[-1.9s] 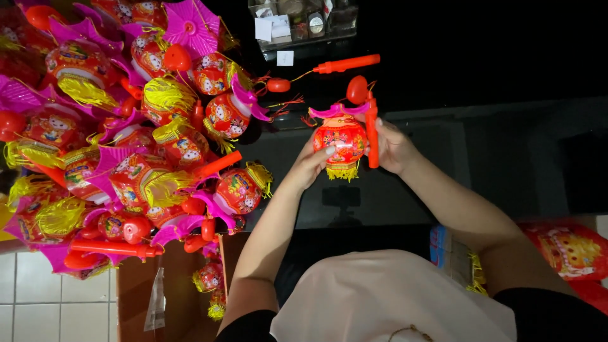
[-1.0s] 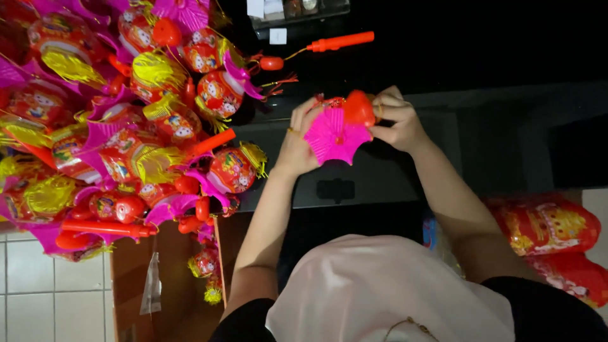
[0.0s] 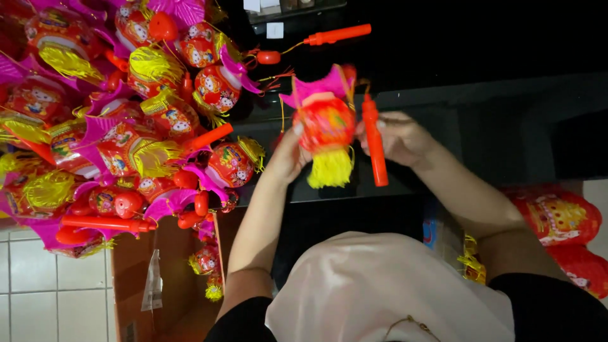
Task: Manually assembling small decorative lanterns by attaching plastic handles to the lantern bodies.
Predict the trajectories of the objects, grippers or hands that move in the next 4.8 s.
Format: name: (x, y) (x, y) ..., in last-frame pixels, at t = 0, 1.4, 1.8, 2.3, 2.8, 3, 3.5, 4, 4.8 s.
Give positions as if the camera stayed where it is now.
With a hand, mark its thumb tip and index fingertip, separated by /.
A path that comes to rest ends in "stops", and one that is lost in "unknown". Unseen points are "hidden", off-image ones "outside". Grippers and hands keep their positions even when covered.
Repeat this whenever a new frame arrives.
red lantern with pink roof: (327, 125) (265, 100) stops
red plastic lantern handle: (374, 141) (357, 92) (352, 83) stops
left hand: (304, 126)/(329, 117) (346, 74)/(354, 65) (340, 70)/(347, 60) (333, 66)/(343, 60) stops
right hand: (374, 126)/(363, 127) (360, 93)/(353, 103) (356, 96)/(355, 86) (358, 89)/(365, 80) (363, 86)/(372, 85) (363, 87)/(373, 81) (364, 85)/(374, 83) (362, 97)/(377, 99) (361, 90)/(370, 88)

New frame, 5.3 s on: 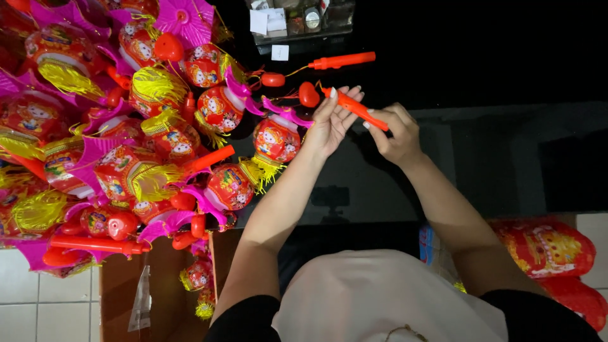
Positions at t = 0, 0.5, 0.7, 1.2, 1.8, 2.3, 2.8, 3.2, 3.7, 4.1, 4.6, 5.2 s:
red plastic lantern handle: (358, 109) (364, 112) (354, 125) (376, 117) (388, 126) (371, 117) (376, 101) (387, 111) (366, 112) (357, 112) (356, 114) (361, 110)
pair of blue and white batteries: hidden (337, 97) (336, 103) (353, 125) (351, 120) (360, 117) (363, 105) stops
left hand: (336, 92)/(349, 87) (332, 90)/(345, 88) (329, 89)/(342, 91) (354, 99)/(371, 108) (346, 98)/(358, 97) (351, 102)/(360, 96) (336, 99)/(346, 100) (346, 101)/(352, 100) (334, 94)/(340, 89) (330, 94)/(337, 91) (332, 94)/(336, 87) (337, 95)/(338, 89)
right hand: (366, 120)/(369, 111) (368, 119)/(371, 112) (357, 134)/(357, 130) (385, 107)/(383, 101) (372, 118)/(376, 109) (359, 125)/(360, 114) (359, 110)/(369, 83) (380, 91)/(379, 89) (371, 126)/(378, 117) (364, 125)/(366, 121) (361, 126)/(365, 121) (375, 120)/(376, 115)

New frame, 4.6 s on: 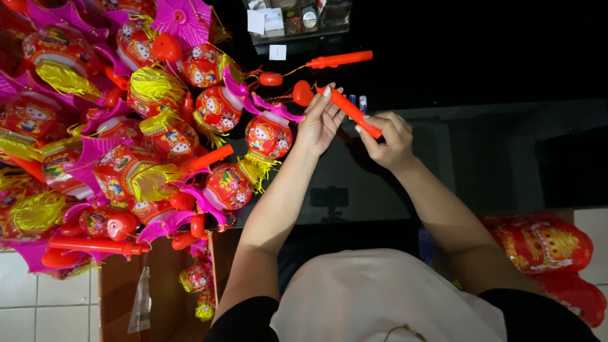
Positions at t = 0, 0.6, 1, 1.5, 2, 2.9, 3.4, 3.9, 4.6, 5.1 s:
left hand: (330, 92)/(334, 86) (335, 94)/(336, 87) (333, 94)/(335, 85) (336, 95)/(338, 85) (339, 97)/(340, 84) (341, 98)/(343, 85) stops
right hand: (359, 124)/(362, 118) (373, 117)/(374, 112) (360, 121)/(364, 110) (356, 125)/(365, 117) (356, 125)/(364, 116) (362, 121)/(361, 124) (361, 121)/(362, 118) (361, 121)/(362, 120) (361, 119)/(358, 124) (359, 123)/(359, 117)

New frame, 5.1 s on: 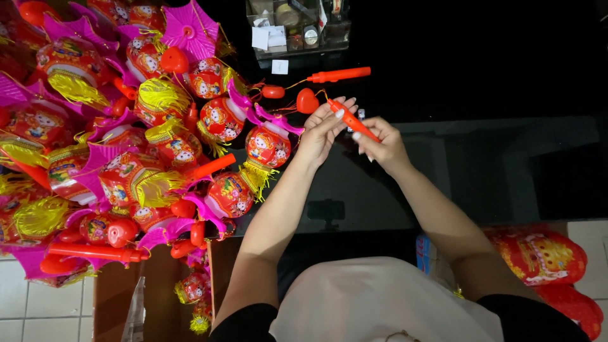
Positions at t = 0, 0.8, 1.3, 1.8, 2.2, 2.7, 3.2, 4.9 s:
red lantern with pink roof: (269, 146) (269, 146) (269, 146) (269, 146) (269, 146) (269, 146) (310, 128) (182, 273)
red plastic lantern handle: (354, 122) (355, 122) (354, 121) (353, 121) (351, 120) (347, 113) (349, 110) hidden
left hand: (342, 113)/(344, 97) (342, 112)/(344, 96) (342, 110)/(343, 95) (343, 110)/(343, 95) (342, 110)/(341, 97) (344, 107)/(342, 93) (280, 226)/(257, 199) (162, 290)/(123, 322)
right hand: (357, 134)/(357, 129) (356, 132)/(361, 124) (354, 131)/(360, 121) (354, 131)/(361, 121) (353, 131)/(361, 121) (360, 125)/(361, 122) (356, 130)/(357, 95) (116, 237)/(89, 194)

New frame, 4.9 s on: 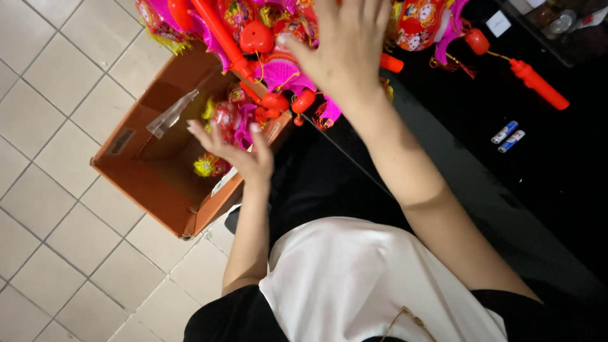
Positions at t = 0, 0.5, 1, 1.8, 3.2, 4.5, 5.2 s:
red lantern with pink roof: hidden hidden hidden (553, 76) (545, 153) (468, 121) (479, 125)
red plastic lantern handle: (390, 64) (390, 64) (390, 64) (404, 84) (571, 151) (476, 135) (481, 139)
left hand: (252, 125)/(211, 122) (334, 104)/(310, 74) (351, 75)/(283, 40) (488, 90)/(489, 69) (578, 137)/outside (481, 97)/(488, 104) (498, 103)/(502, 106)

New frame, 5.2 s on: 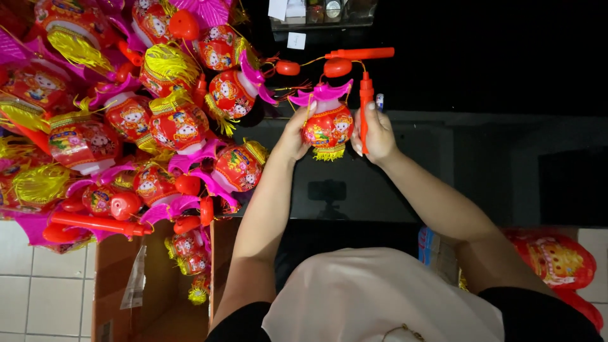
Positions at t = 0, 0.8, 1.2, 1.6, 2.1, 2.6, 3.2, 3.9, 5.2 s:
red lantern with pink roof: (328, 124) (340, 156) (358, 182) (318, 136) (315, 126) (331, 137) (291, 123) stops
red plastic lantern handle: (366, 112) (379, 134) (396, 154) (381, 109) (377, 112) (374, 116) (375, 112) (372, 115) (367, 121)
left hand: (318, 105)/(328, 100) (346, 175)/(336, 128) (354, 194)/(360, 200) (336, 132)/(303, 121) (368, 138)/(349, 131) (388, 159)/(369, 166) (375, 130)/(337, 96) (361, 105)/(366, 92) (352, 110)/(360, 96)
right hand: (373, 105)/(359, 129) (367, 139)/(369, 117) (384, 173)/(382, 164) (382, 104)/(372, 98) (380, 105)/(370, 106) (375, 116)/(364, 101) (378, 110)/(368, 103) (370, 123)/(368, 119) (380, 119)/(372, 139)

